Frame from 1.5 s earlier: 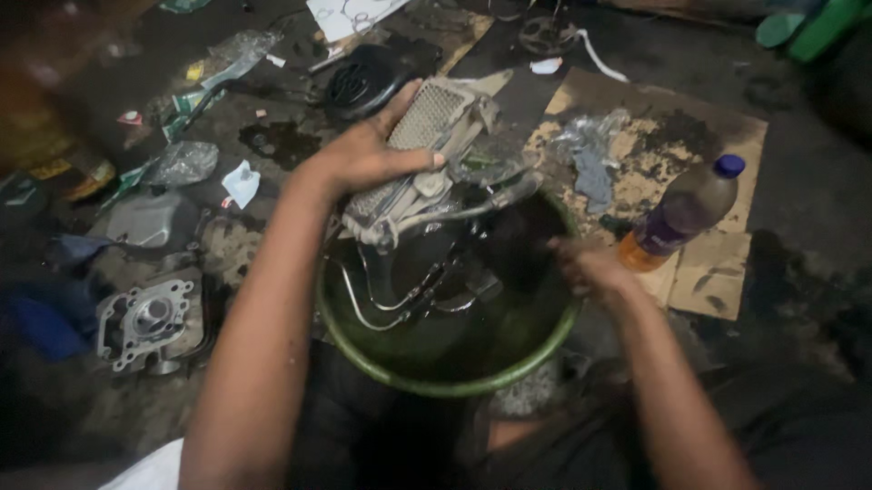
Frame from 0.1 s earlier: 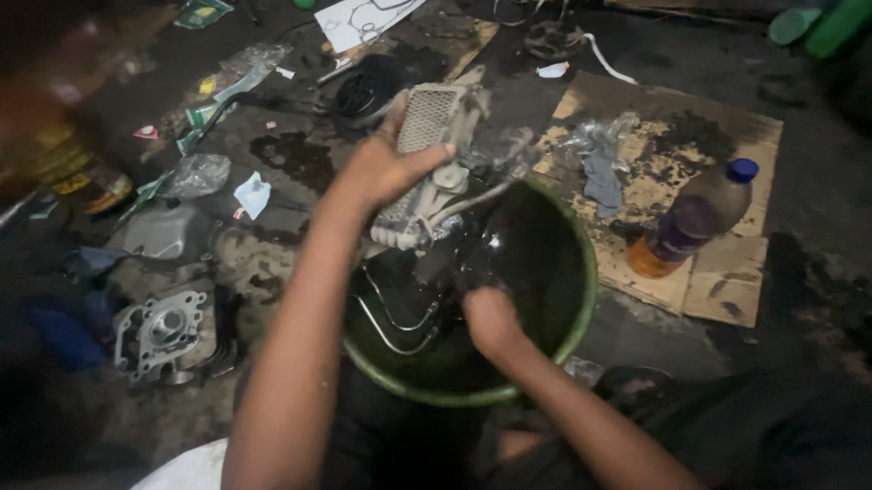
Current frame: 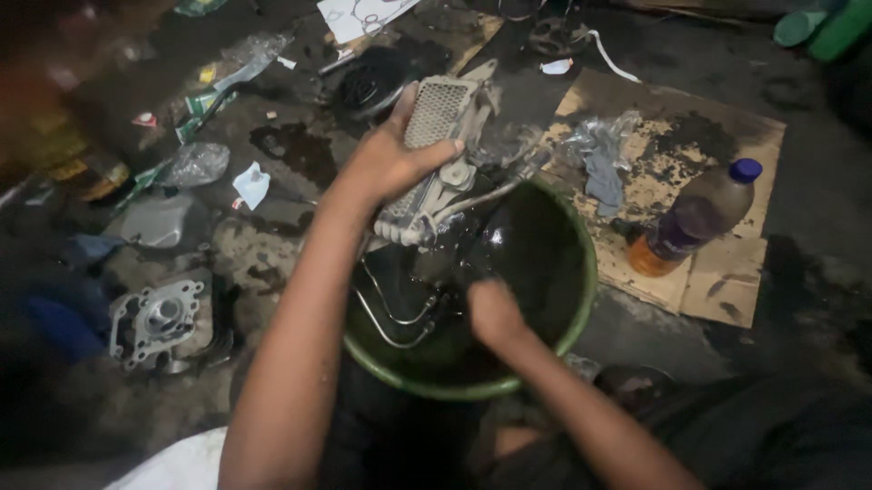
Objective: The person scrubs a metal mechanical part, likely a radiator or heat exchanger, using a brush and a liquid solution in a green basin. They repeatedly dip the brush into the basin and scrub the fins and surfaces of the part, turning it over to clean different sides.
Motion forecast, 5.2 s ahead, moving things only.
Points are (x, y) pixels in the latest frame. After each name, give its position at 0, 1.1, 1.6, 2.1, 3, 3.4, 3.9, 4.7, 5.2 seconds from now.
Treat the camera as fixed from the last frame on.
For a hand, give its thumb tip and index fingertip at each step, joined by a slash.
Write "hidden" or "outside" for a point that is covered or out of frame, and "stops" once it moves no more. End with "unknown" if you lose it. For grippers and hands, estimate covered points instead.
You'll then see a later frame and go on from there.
metal oil cooler with mesh guard and hoses: (435, 155) (418, 146) (414, 149) (422, 161) (410, 161) (390, 179) (369, 183) (340, 208) (331, 236)
dark-handled paintbrush: (474, 272) (518, 228) (521, 197) (512, 213) (498, 244) (563, 224) (548, 219) (468, 290) (470, 293)
left hand: (454, 153)/(406, 86) (427, 130)/(374, 96) (425, 133)/(373, 91) (442, 145)/(384, 96) (427, 146)/(373, 103) (402, 181)/(375, 107) (372, 195)/(354, 120) (344, 229)/(317, 147) (313, 280)/(308, 178)
right hand: (482, 301)/(479, 303) (540, 250)/(538, 232) (532, 231)/(531, 209) (526, 233)/(523, 202) (510, 260)/(509, 255) (585, 239)/(579, 241) (580, 238)/(572, 238) (482, 307)/(488, 302) (476, 310)/(475, 305)

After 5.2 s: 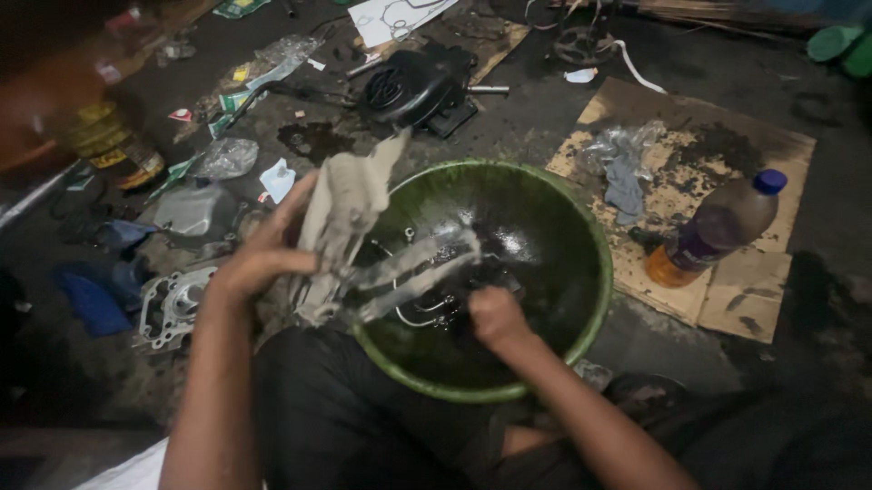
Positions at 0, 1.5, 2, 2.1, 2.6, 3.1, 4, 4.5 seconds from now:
metal oil cooler with mesh guard and hoses: (338, 231) (292, 276) (295, 283) (295, 280) (288, 268) stops
dark-handled paintbrush: (470, 297) (489, 244) (530, 239) (514, 241) (532, 267) (530, 261) (509, 267) (532, 308)
left hand: (319, 272)/(320, 175) (284, 319)/(263, 240) (284, 329)/(263, 239) (283, 330)/(267, 237) (277, 311)/(258, 231) (275, 316)/(263, 231) (274, 310)/(254, 228) (275, 309)/(261, 233)
right hand: (476, 314)/(474, 309) (535, 264)/(515, 245) (562, 250)/(551, 234) (568, 268)/(555, 255) (563, 285)/(562, 268) (563, 299)/(558, 272) (543, 305)/(541, 276) (562, 331)/(557, 306)

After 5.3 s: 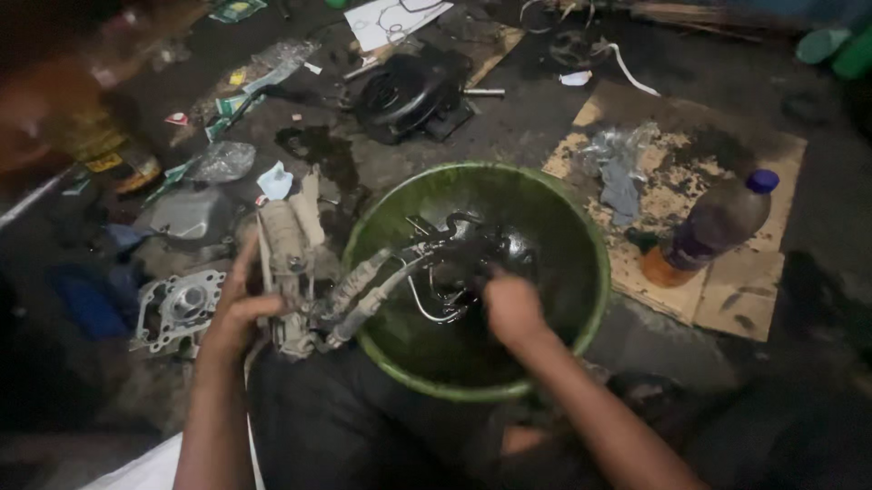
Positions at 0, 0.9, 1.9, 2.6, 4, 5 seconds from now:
metal oil cooler with mesh guard and hoses: (290, 269) (304, 266) (296, 264) (368, 211) (371, 217) (363, 242)
dark-handled paintbrush: (480, 279) (497, 256) (494, 248) (567, 220) (563, 208) (497, 276)
left hand: (281, 311)/(264, 227) (292, 299)/(274, 223) (280, 300)/(270, 221) (379, 220)/(340, 156) (387, 225)/(344, 168) (362, 282)/(322, 192)
right hand: (493, 299)/(492, 293) (563, 271)/(550, 252) (546, 272)/(538, 254) (622, 261)/(610, 238) (608, 249)/(601, 230) (495, 285)/(494, 268)

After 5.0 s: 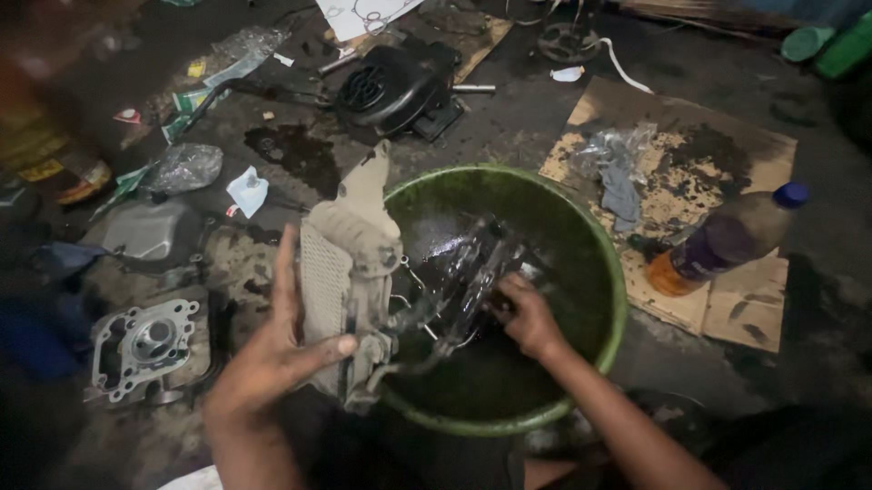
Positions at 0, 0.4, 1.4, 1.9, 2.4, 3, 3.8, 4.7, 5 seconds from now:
metal oil cooler with mesh guard and hoses: (347, 293) (339, 296) (329, 309) (330, 317) (332, 313) (324, 308) (328, 304) stops
dark-handled paintbrush: (493, 299) (469, 301) (604, 220) (571, 162) (577, 186) (620, 188) (644, 253) (611, 262) (530, 294)
left hand: (350, 346)/(291, 231) (346, 361)/(300, 265) (342, 367)/(314, 285) (340, 368)/(313, 287) (343, 367)/(313, 288) (336, 360)/(304, 282) (340, 359)/(310, 284) (334, 351)/(310, 279) (338, 343)/(310, 271)
right hand: (491, 309)/(489, 291) (466, 302)/(461, 287) (625, 187)/(618, 196) (617, 92)/(596, 112) (669, 125)/(635, 155) (715, 150)/(682, 172) (742, 241)/(703, 261) (691, 252)/(658, 252) (591, 271)/(566, 273)

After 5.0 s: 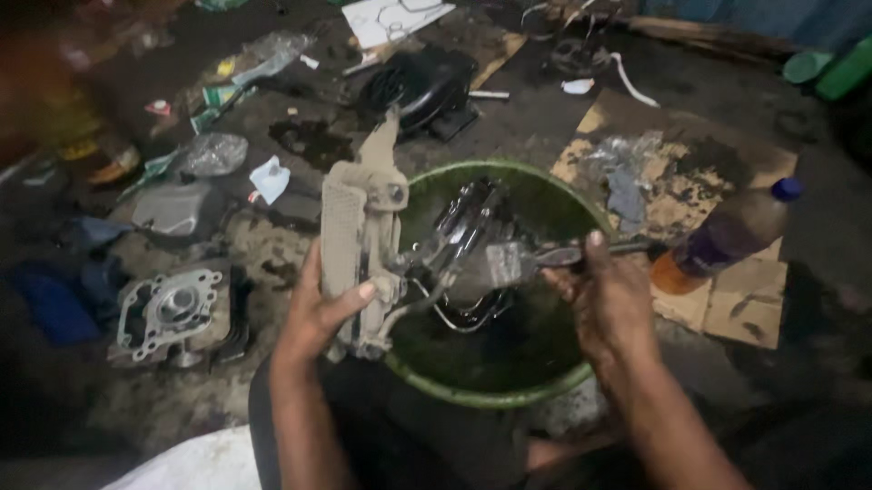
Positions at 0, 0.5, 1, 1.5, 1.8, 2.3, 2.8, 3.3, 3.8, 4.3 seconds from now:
dark-handled paintbrush: (542, 257) (634, 226) (576, 241) (563, 256) (571, 254) (527, 281) (556, 259) (563, 261) (564, 247) (503, 273)
right hand: (598, 234)/(574, 241) (722, 223)/(692, 241) (679, 230)/(643, 239) (658, 261)/(623, 257) (612, 282)/(594, 270) (570, 291)/(555, 279) (632, 279)/(604, 272) (623, 275)/(605, 267) (621, 224)/(602, 240) (547, 258)/(526, 263)

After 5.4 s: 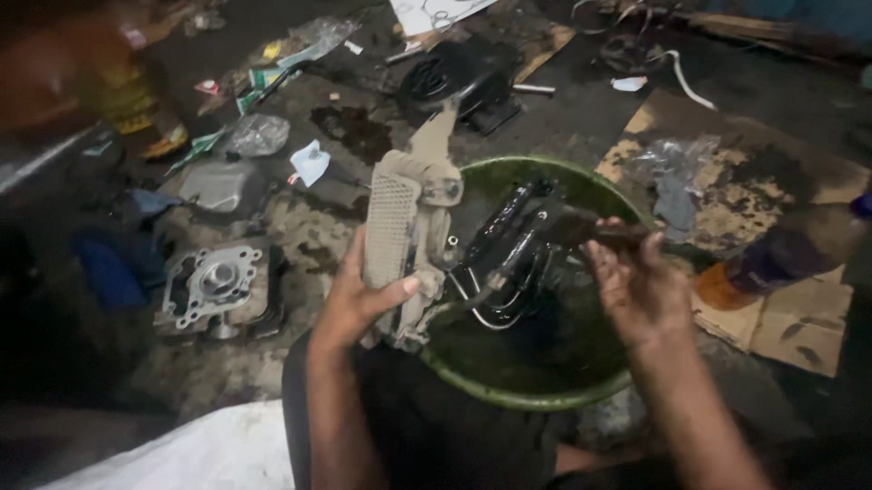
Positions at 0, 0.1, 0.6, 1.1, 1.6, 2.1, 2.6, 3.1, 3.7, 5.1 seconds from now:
metal oil cooler with mesh guard and hoses: (407, 238) (409, 240) (408, 237) (409, 239) (410, 240) (414, 237) (410, 233) (404, 243) (405, 258) (369, 226)
dark-handled paintbrush: (599, 231) (575, 257) (524, 280) (561, 252) (556, 257) (536, 273) (717, 190) (485, 165) (582, 61) (541, 269)
left hand: (416, 285)/(394, 222) (416, 282)/(390, 218) (415, 282)/(391, 219) (416, 284)/(391, 219) (420, 284)/(396, 220) (423, 281)/(397, 214) (418, 279)/(394, 217) (411, 288)/(392, 219) (411, 308)/(395, 229) (394, 267)/(356, 225)
right hand: (643, 239)/(619, 230) (620, 250)/(596, 248) (578, 267)/(547, 270) (608, 252)/(576, 253) (597, 259)/(568, 258) (587, 265)/(564, 272) (865, 191)/(811, 209) (489, 169)/(480, 179) outside (548, 284)/(549, 268)

